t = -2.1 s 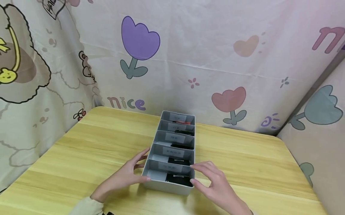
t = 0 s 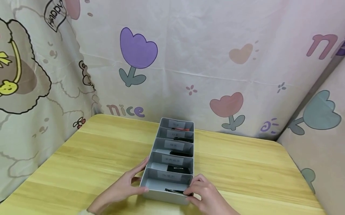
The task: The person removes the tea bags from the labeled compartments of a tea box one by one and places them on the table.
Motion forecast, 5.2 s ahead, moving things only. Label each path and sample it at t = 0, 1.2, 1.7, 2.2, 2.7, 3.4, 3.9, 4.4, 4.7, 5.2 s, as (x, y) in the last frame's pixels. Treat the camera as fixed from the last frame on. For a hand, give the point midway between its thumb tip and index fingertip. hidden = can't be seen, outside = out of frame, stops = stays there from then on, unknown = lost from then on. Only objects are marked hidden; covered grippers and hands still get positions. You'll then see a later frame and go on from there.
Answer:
black tea bag with yellow label: (178, 192) (176, 184) (181, 172) (188, 155) (202, 150) (203, 155) stops
right hand: (181, 199) (184, 178) (193, 161) (198, 143) (209, 140) (207, 146) (207, 147) stops

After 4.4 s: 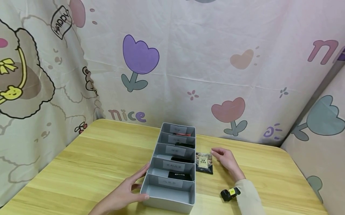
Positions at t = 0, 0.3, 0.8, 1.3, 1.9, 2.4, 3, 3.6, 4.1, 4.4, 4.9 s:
right hand: (210, 152) (210, 152) (207, 153) (203, 161) (187, 176) (182, 183) (183, 184) (184, 184) (185, 182) (184, 176) (183, 168)

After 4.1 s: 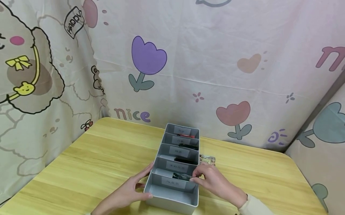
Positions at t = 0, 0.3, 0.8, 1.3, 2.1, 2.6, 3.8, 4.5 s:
black tea bag with teal label: (183, 177) (183, 174) (182, 170) (185, 165) (196, 166) (202, 165) (229, 166) (228, 167)
right hand: (188, 182) (188, 176) (187, 168) (193, 157) (199, 157) (204, 157) (231, 159) (230, 162)

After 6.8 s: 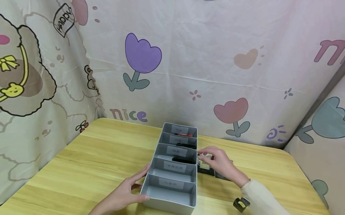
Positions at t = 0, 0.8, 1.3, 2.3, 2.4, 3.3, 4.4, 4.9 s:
black tea bag with green label: (183, 160) (183, 160) (183, 160) (183, 159) (183, 159) (185, 154) (197, 154) (199, 154)
right hand: (195, 157) (185, 161) (184, 162) (187, 159) (187, 159) (188, 146) (203, 146) (204, 146)

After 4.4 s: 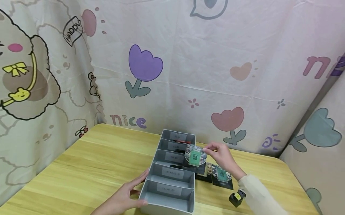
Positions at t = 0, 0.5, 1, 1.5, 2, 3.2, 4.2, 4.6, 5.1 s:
black tea bag with green label: (195, 159) (196, 159) (205, 162) (218, 165) (232, 168) (244, 177) stops
right hand: (201, 152) (202, 151) (211, 153) (224, 158) (238, 162) (251, 171) (248, 167) (244, 168) (223, 166)

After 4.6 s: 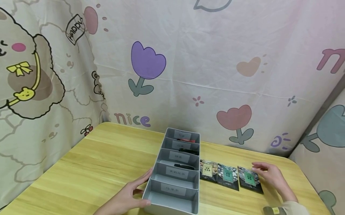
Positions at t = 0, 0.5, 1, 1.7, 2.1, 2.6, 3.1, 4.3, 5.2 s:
black tea bag with green label: (184, 167) (184, 167) (184, 167) (184, 167) (184, 167) (183, 167) (184, 166) (186, 167) (188, 158)
right hand: (251, 168) (229, 166) (208, 167) (189, 166) (186, 169) (188, 172) (188, 173) (191, 172) (195, 151)

